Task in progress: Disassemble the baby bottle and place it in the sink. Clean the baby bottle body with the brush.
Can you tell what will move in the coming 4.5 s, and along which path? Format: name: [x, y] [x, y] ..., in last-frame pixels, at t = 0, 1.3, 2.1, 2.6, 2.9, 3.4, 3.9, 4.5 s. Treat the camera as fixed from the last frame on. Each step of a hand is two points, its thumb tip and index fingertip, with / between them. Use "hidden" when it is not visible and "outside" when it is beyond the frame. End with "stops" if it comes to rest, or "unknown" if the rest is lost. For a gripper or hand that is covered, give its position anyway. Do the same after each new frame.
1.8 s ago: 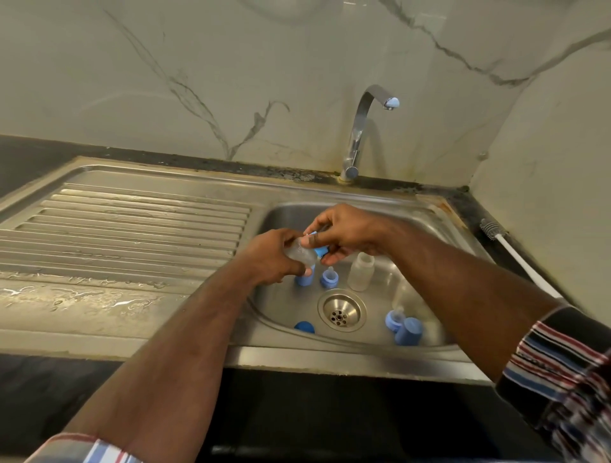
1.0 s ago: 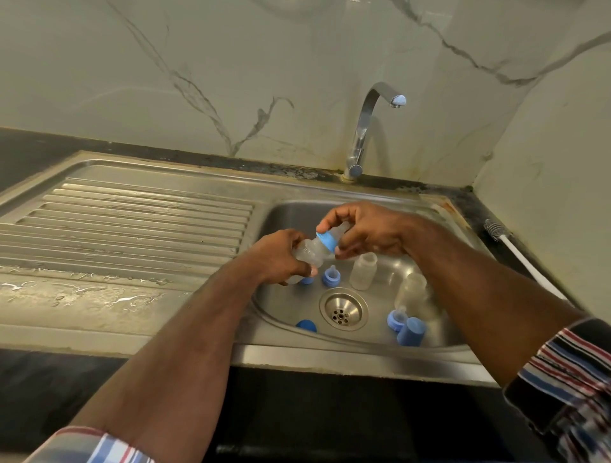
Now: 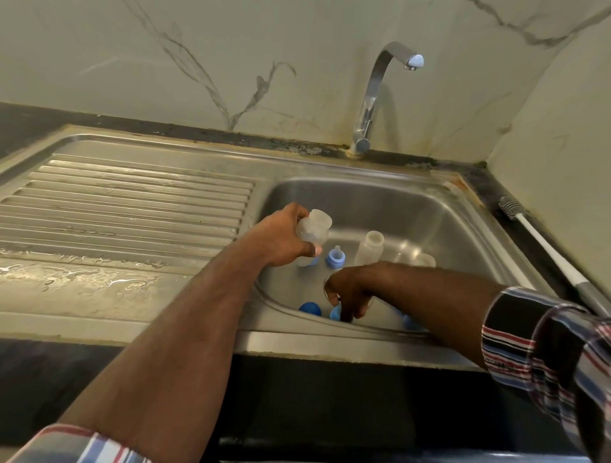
clear baby bottle body: [312, 234] [305, 281] stops
light blue collar with nipple: [336, 311] [348, 315] stops
white and grey bottle brush: [556, 257] [556, 257] [556, 257] [556, 257] [587, 249] [564, 258] [472, 249] [442, 259]
left hand: [319, 251]/[304, 215] [309, 239]/[304, 206] [375, 275]/[359, 237] [511, 302]/[491, 255] [531, 301]/[515, 258] [501, 286]/[489, 248] [403, 257]/[392, 240] [385, 265]/[368, 240]
right hand: [343, 320]/[336, 304] [310, 283]/[302, 259] [391, 276]/[387, 258] [558, 286]/[547, 276] [600, 285]/[598, 273] [581, 277]/[584, 265] [482, 257]/[478, 249] [450, 266]/[446, 259]

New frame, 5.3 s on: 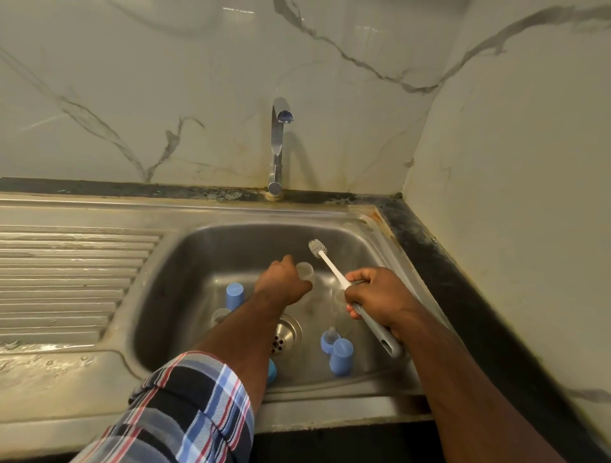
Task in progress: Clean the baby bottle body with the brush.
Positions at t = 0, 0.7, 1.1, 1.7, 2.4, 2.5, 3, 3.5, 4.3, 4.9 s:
clear baby bottle body: [304, 274] [271, 257] [228, 244] [198, 231] [227, 227] [227, 228] [218, 227] [218, 230] [219, 222] [225, 224]
white and grey bottle brush: [348, 288] [335, 284] [302, 297] [296, 293] [287, 271] [284, 281] [279, 281] [270, 266] [279, 283] [280, 279]
left hand: [308, 283]/[290, 268] [272, 270]/[271, 239] [226, 242]/[215, 226] [198, 227]/[186, 224] [231, 228]/[211, 207] [232, 230]/[213, 206] [224, 229]/[207, 206] [227, 223]/[210, 215] [217, 220]/[207, 206] [220, 222]/[214, 214]
right hand: [349, 296]/[346, 281] [328, 297]/[331, 276] [298, 313]/[291, 286] [296, 303]/[280, 276] [283, 274]/[279, 248] [278, 280]/[273, 254] [273, 284]/[264, 263] [283, 281]/[268, 243] [276, 284]/[268, 250] [272, 279]/[266, 250]

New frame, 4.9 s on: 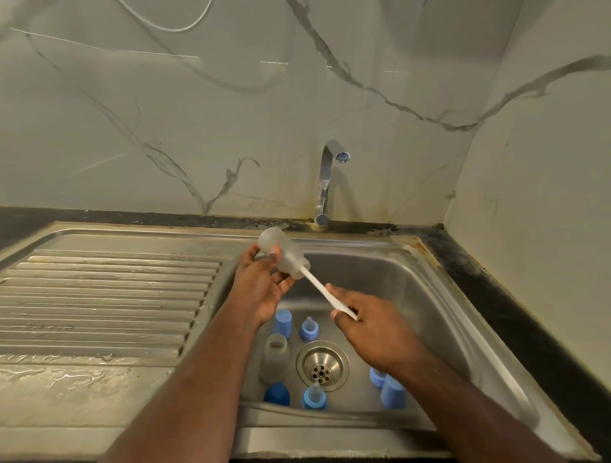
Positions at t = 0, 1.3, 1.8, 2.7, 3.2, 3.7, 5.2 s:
clear baby bottle body: [284, 252] [273, 253] [260, 250] [266, 250] [270, 256] [270, 253] [258, 248]
white and grey bottle brush: [340, 305] [331, 312] [333, 311] [336, 314] [324, 319] [328, 315] [313, 293]
left hand: [281, 250]/[273, 243] [274, 251]/[262, 240] [258, 248]/[245, 242] [266, 250]/[257, 239] [281, 250]/[267, 245] [274, 249]/[270, 244] [267, 245]/[250, 241]
right hand: [334, 305]/[326, 277] [332, 313]/[318, 291] [335, 312]/[319, 287] [341, 313]/[324, 295] [324, 316]/[306, 295] [328, 316]/[314, 291] [334, 316]/[317, 277]

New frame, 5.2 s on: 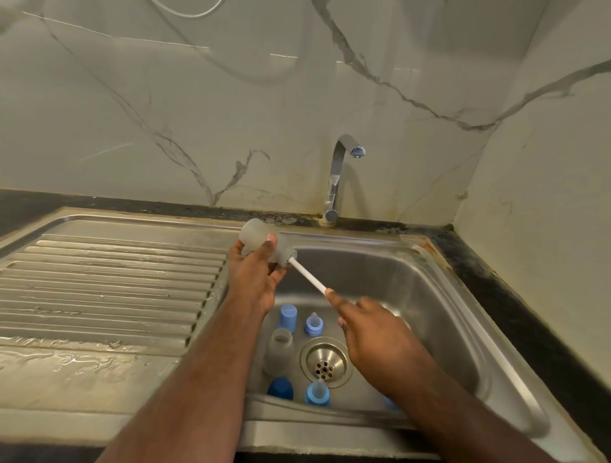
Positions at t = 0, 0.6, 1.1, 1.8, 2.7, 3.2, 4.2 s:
clear baby bottle body: [267, 242] [271, 241] [275, 241] [285, 247] [283, 242] [271, 243] [287, 248]
white and grey bottle brush: [323, 289] [342, 311] [339, 308] [345, 311] [343, 309] [343, 316] [345, 301]
left hand: [277, 238]/[259, 234] [275, 241]/[265, 236] [278, 240]/[270, 239] [291, 243]/[283, 241] [288, 239]/[277, 238] [279, 237]/[276, 239] [295, 246]/[278, 234]
right hand: [343, 313]/[327, 273] [340, 312]/[320, 284] [335, 311]/[322, 280] [345, 315]/[333, 286] [343, 315]/[332, 286] [336, 319]/[324, 286] [343, 296]/[332, 272]

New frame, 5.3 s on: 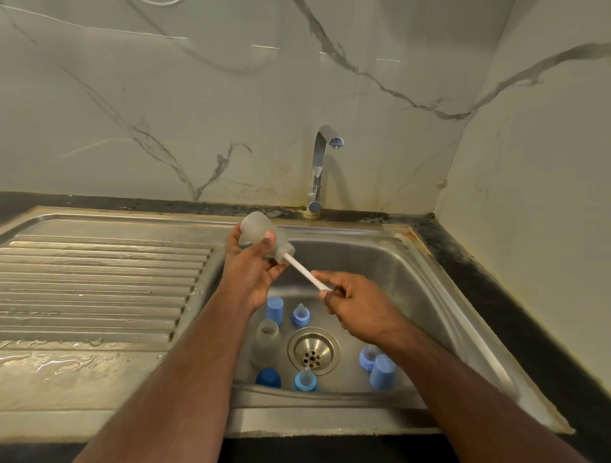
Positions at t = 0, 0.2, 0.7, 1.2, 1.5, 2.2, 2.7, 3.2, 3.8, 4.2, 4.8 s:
clear baby bottle body: [266, 237] [267, 236] [232, 236] [249, 233] stops
white and grey bottle brush: [324, 287] [327, 287] [339, 292] [339, 282] [340, 282] [341, 284] [344, 281] [344, 282] [345, 285] [344, 279] [340, 282]
left hand: [276, 235]/[254, 222] [277, 237]/[255, 221] [239, 229]/[223, 230] [256, 234]/[236, 220] [254, 234]/[238, 220] [256, 234]/[251, 230] [253, 233]/[244, 223] [254, 233]/[242, 219] [259, 228]/[246, 223] [253, 227]/[240, 219] [258, 229]/[247, 222]
right hand: [322, 288]/[310, 267] [324, 285]/[313, 263] [335, 291]/[321, 272] [334, 284]/[324, 264] [336, 283]/[327, 262] [337, 282]/[329, 260] [340, 281]/[334, 261] [337, 282]/[331, 261] [339, 283]/[332, 261] [338, 280]/[332, 257] [336, 285]/[329, 263]

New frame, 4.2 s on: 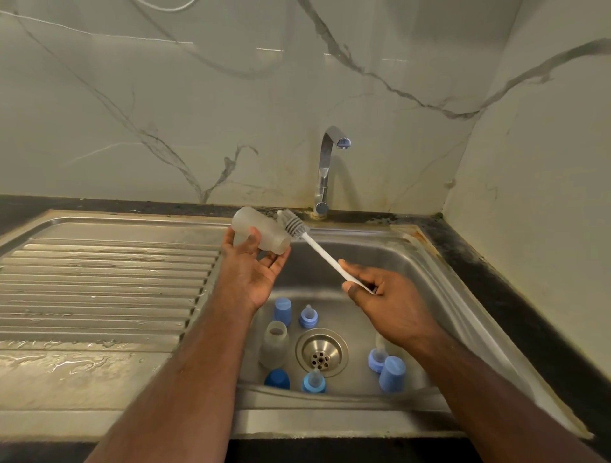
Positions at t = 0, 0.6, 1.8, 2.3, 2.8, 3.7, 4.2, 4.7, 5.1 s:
clear baby bottle body: [261, 230] [261, 233] [259, 240] [263, 233] [277, 239] [285, 247] [288, 258] [277, 260] [271, 256]
white and grey bottle brush: [353, 280] [349, 284] [350, 285] [351, 277] [348, 282] [352, 278] [353, 277] [344, 294] [345, 287]
left hand: [261, 229]/[248, 221] [266, 231]/[255, 224] [273, 232]/[267, 232] [263, 230]/[269, 232] [253, 223]/[290, 238] [273, 223]/[277, 238] [259, 225]/[285, 251] [242, 232]/[290, 256] [247, 239]/[286, 258]
right hand: [347, 282]/[340, 258] [345, 286]/[337, 265] [343, 286]/[337, 264] [345, 284]/[339, 261] [342, 283]/[336, 259] [346, 278]/[342, 254] [346, 276]/[343, 250] [337, 295]/[328, 271] [340, 291]/[331, 269]

